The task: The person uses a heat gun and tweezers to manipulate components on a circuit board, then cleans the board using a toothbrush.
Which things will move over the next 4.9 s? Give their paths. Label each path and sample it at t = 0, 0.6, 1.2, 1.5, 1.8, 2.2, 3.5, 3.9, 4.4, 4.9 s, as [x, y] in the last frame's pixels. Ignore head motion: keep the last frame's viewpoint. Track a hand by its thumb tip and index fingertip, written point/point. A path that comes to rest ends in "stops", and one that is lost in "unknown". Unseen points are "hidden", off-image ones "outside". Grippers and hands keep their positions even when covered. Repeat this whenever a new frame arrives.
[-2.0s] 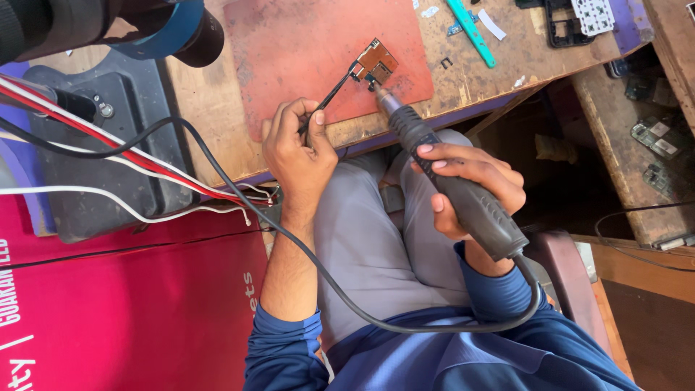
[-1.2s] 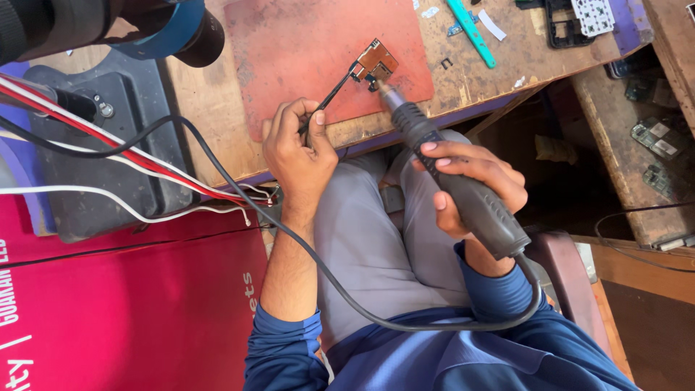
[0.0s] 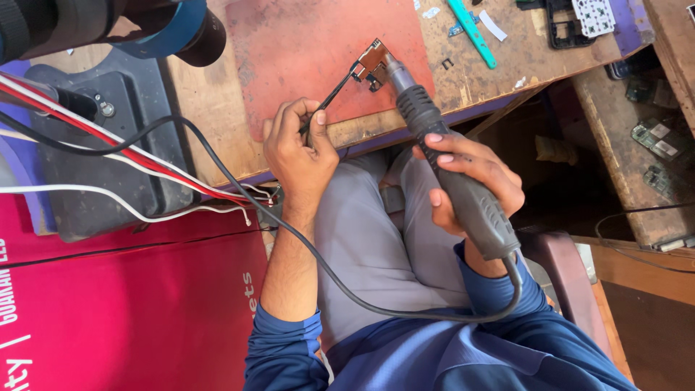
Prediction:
black heat gun: [452, 165] [444, 175] [444, 180] [449, 170] [434, 172] [435, 174] [456, 162] [452, 169] [493, 158] [549, 142]
black tweezers: [328, 100] [329, 99] [328, 97] [329, 96] [325, 93] [325, 94] [326, 97] [327, 97] [319, 92] [274, 86]
larger square circuit board: [375, 63] [378, 61] [376, 61] [376, 60] [375, 57] [375, 57] [374, 61] [374, 61] [362, 61] [338, 55]
left hand: [320, 110]/[315, 107] [320, 111]/[315, 107] [318, 109]/[313, 105] [320, 108]/[315, 104] [317, 105]/[312, 101] [317, 106]/[312, 102] [318, 108]/[313, 105] [319, 109]/[314, 105] [310, 105]/[305, 100] [271, 95]/[262, 93]
right hand: [427, 188]/[447, 157] [425, 201]/[439, 165] [422, 199]/[434, 167] [426, 197]/[443, 161] [412, 198]/[427, 163] [414, 197]/[426, 165] [429, 183]/[450, 153] [430, 187]/[444, 156] [474, 179]/[494, 146] [537, 168]/[557, 132]

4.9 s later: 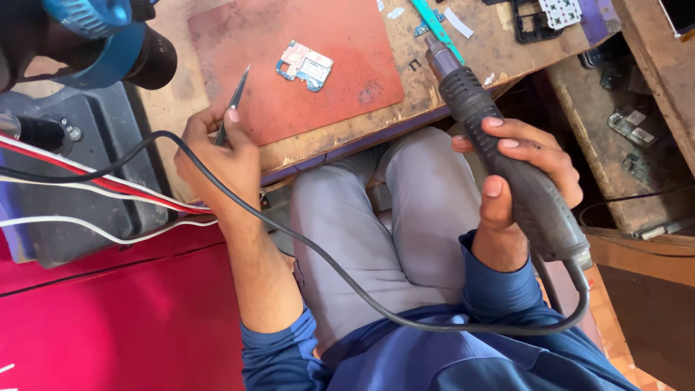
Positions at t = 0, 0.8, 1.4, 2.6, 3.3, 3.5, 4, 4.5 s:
black heat gun: [502, 155] [535, 149] [530, 148] [437, 165] [440, 160] [436, 165] [435, 171] [443, 160]
black tweezers: [233, 103] [384, 55] [376, 58] [322, 112] stops
small blue circuit board: [426, 25] [426, 25] [409, 29] [357, 73] stops
teal toothbrush: [437, 27] [437, 27] [423, 32] [406, 45] stops
left hand: [231, 112]/[223, 111] [386, 54]/[377, 55] [368, 63]/[363, 66] [310, 125]/[305, 121] stops
right hand: [489, 183]/[511, 143] [526, 173]/[545, 133] [517, 168]/[537, 131] [417, 185]/[429, 151] [429, 175]/[438, 140] [424, 185]/[430, 150] [423, 191]/[430, 152] [429, 173]/[439, 140]

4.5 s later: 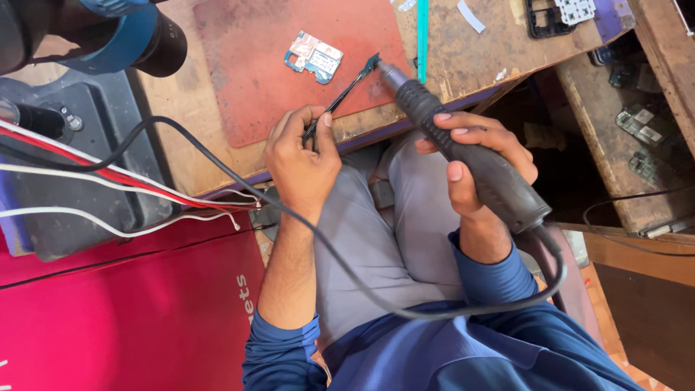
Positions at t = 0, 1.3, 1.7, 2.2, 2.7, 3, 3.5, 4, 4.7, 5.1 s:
black heat gun: [463, 150] [456, 159] [501, 145] [520, 143] [521, 145] [521, 146] [519, 148] [522, 146] [523, 148] [517, 150]
black tweezers: [337, 102] [337, 101] [320, 90] [354, 40] [360, 46] [360, 44] [360, 44] [359, 45] [367, 39] [365, 42]
left hand: [324, 115]/[320, 111] [324, 115]/[318, 111] [316, 102]/[307, 98] [380, 76]/[362, 45] [390, 98]/[366, 57] [387, 97]/[358, 53] [391, 89]/[369, 51] [376, 85]/[367, 50] [374, 51]/[366, 50] [371, 79]/[363, 48]
right hand: [450, 163]/[458, 130] [442, 173]/[449, 139] [489, 164]/[506, 126] [511, 166]/[527, 128] [514, 168]/[530, 129] [515, 168]/[528, 128] [514, 169]/[527, 129] [517, 169]/[526, 129] [518, 169]/[526, 127] [511, 171]/[514, 134]

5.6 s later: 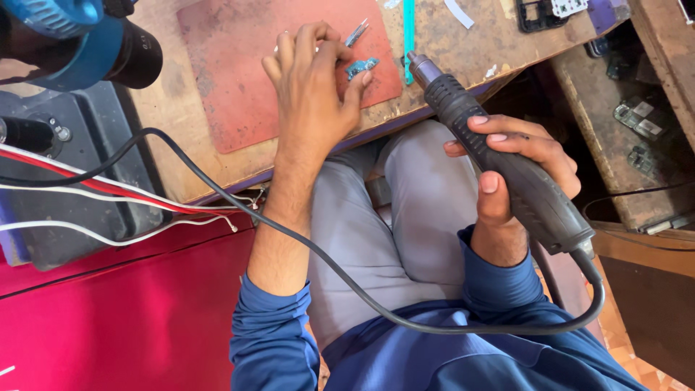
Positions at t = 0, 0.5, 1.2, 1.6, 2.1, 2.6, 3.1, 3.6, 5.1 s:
black heat gun: [495, 156] [469, 163] [454, 173] [481, 161] [487, 164] [486, 166] [482, 170] [462, 176] [458, 153]
black tweezers: [349, 42] [336, 48] [331, 54] [331, 59] [326, 73] [314, 120] [319, 115] stops
left hand: [361, 78]/[346, 59] [351, 90]/[345, 71] [335, 83]/[324, 64] [324, 86]/[312, 82] [315, 97]/[305, 97] [307, 128]/[308, 125] [312, 120]/[317, 123] [318, 126]/[315, 131] [317, 125]/[313, 132]
right hand: [486, 178]/[493, 137] [454, 182]/[462, 143] [437, 190]/[448, 150] [469, 180]/[478, 144] [477, 183]/[484, 143] [475, 187]/[483, 147] [468, 189]/[479, 149] [453, 200]/[459, 158] [446, 162]/[454, 126]

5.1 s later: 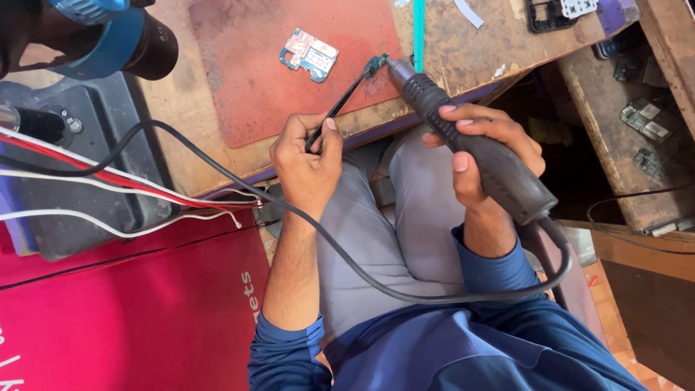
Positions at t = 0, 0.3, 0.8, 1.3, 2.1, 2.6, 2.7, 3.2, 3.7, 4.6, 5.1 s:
black heat gun: [469, 146] [467, 147] [470, 155] [476, 142] [476, 152] [475, 151] [471, 155] [502, 140] [519, 137] [528, 144] [528, 145]
black tweezers: [335, 111] [334, 111] [336, 111] [335, 110] [335, 110] [335, 109] [335, 109] [311, 98] [247, 100] [247, 108] [247, 108]
left hand: [329, 118]/[324, 126] [328, 119]/[324, 127] [330, 120]/[325, 126] [329, 119]/[324, 127] [329, 119]/[326, 126] [329, 119]/[324, 127] [327, 120]/[324, 126] [304, 109]/[300, 111] [249, 119]/[231, 117] [395, 103]/[370, 51] [392, 106]/[357, 58]
right hand: [458, 154]/[465, 120] [457, 161]/[462, 124] [459, 173]/[462, 136] [460, 155]/[465, 121] [470, 164]/[471, 125] [457, 164]/[465, 127] [457, 168]/[461, 131] [485, 159]/[506, 122] [503, 155]/[524, 116] [512, 163]/[531, 121] [514, 163]/[531, 122]

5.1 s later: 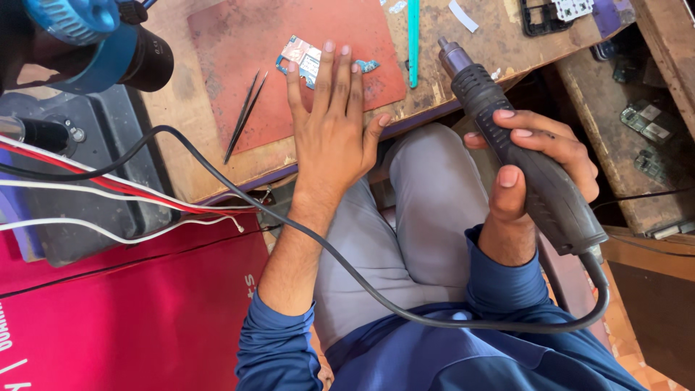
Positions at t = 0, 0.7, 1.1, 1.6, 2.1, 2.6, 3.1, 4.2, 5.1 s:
small blue circuit board: [365, 66] [365, 66] [365, 66] [366, 63] [362, 53] [363, 48] [360, 48] [353, 42] [353, 42]
left hand: [388, 113]/[352, 65] [387, 107]/[345, 52] [388, 104]/[355, 48] [352, 62]/[347, 21] [353, 91]/[353, 56] [352, 91]/[358, 39] [355, 87]/[344, 30] [371, 78]/[351, 25] [378, 73]/[329, 30]

